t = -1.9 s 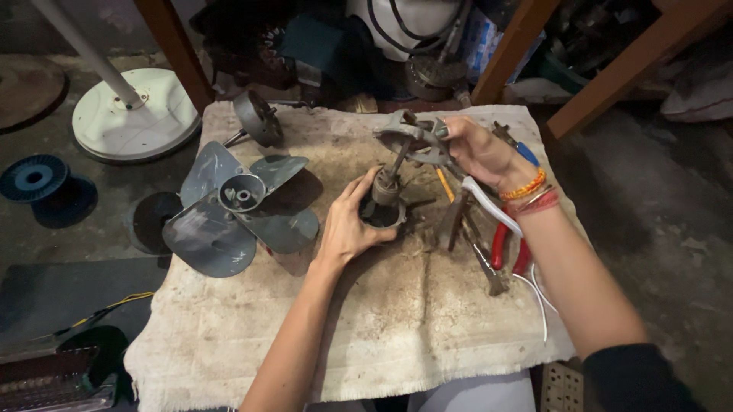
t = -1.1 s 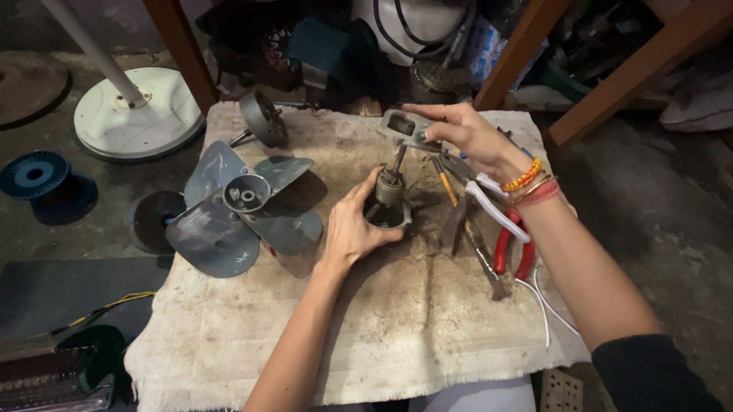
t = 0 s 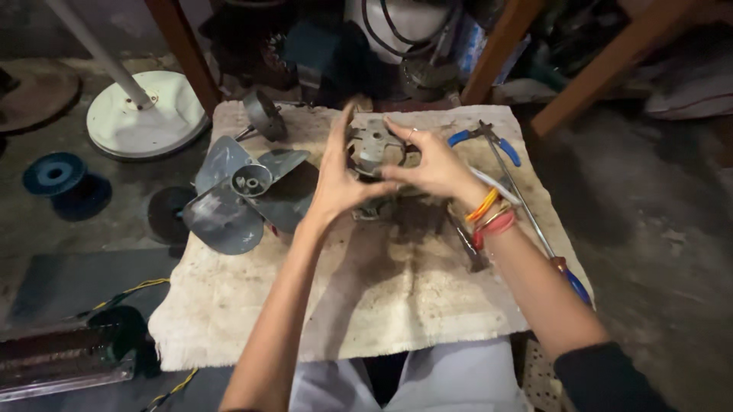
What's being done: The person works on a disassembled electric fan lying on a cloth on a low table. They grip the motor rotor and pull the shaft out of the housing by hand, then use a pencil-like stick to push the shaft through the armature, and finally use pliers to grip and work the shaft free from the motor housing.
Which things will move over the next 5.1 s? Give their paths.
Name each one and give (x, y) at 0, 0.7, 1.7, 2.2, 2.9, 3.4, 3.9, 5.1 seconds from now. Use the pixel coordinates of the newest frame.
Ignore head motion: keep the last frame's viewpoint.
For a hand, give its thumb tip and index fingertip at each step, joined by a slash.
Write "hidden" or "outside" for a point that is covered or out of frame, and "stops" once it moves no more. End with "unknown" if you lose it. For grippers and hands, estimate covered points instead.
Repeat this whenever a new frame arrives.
gray metal motor end cover: (374, 149) (383, 146) (379, 154) (375, 161) (378, 161) (382, 161) (385, 160) (372, 185)
white-handled pliers: (481, 177) (456, 126) (462, 94) (470, 84) (420, 176) (429, 143) (445, 121) (429, 161)
left hand: (391, 188)/(347, 109) (387, 168)/(368, 118) (386, 177)/(362, 123) (383, 182)/(357, 131) (391, 186)/(366, 137) (397, 180)/(335, 122) (398, 181)/(335, 127) (382, 199)/(361, 157)
right hand: (381, 174)/(388, 119) (474, 154)/(491, 140) (471, 157)/(484, 131) (466, 153)/(478, 130) (469, 213)/(465, 182) (471, 192)/(469, 157) (465, 179)/(475, 136) (446, 212)/(465, 196)

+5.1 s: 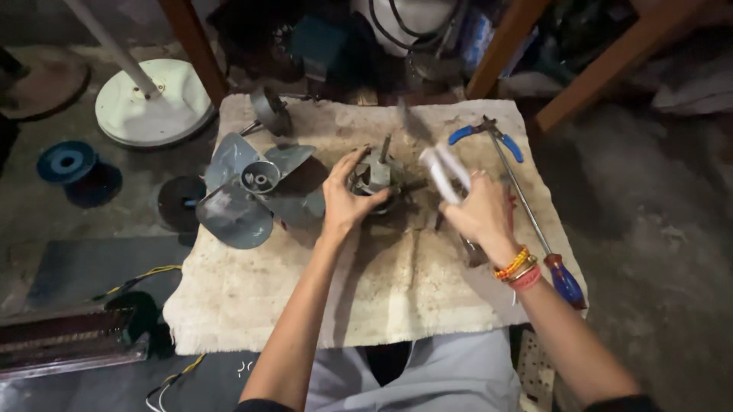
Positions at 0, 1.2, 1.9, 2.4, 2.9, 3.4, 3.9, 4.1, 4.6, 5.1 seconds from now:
white-handled pliers: (433, 154) (419, 172) (421, 160) (410, 178) (416, 164) (462, 137) (413, 178) (436, 146) (447, 147) (413, 173)
left hand: (385, 191)/(366, 149) (390, 191)/(367, 155) (373, 188)/(375, 136) (382, 191)/(370, 142) (381, 188)/(356, 146) (377, 194)/(362, 151) (380, 196)/(360, 150) (380, 194)/(360, 148) (388, 188)/(356, 151) (400, 185)/(340, 133)
right hand: (448, 204)/(468, 189) (451, 214)/(459, 197) (446, 210)/(456, 181) (469, 201)/(452, 162) (461, 196)/(453, 161) (461, 200)/(471, 167) (441, 220)/(436, 183) (444, 200)/(463, 183) (454, 201)/(477, 173) (443, 215)/(449, 186)

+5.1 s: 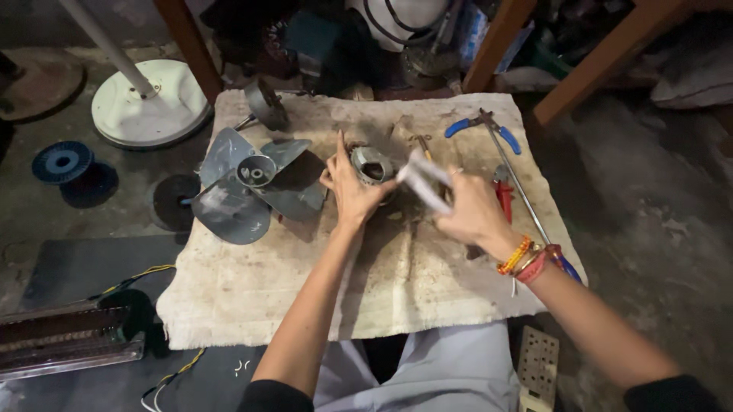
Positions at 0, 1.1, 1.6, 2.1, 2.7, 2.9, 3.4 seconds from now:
gray metal motor end cover: (371, 166) (374, 166) (358, 161) (374, 163) (373, 148) stops
motor rotor with shaft and base housing: (379, 197) (380, 196) (371, 194) (374, 193) (373, 177) (375, 170) (377, 177)
white-handled pliers: (410, 168) (414, 171) (462, 161) (460, 166) (460, 166) (463, 164) (468, 161)
left hand: (398, 183)/(337, 131) (394, 191)/(367, 145) (376, 179)/(331, 135) (365, 222)/(362, 149) (339, 142)/(352, 151) (344, 134)/(359, 158) (355, 153)/(356, 170)
right hand: (441, 211)/(447, 183) (439, 216)/(448, 198) (466, 192)/(488, 173) (390, 182)/(382, 159) (401, 133)/(402, 129) (413, 127)/(412, 111) (475, 187)/(487, 176)

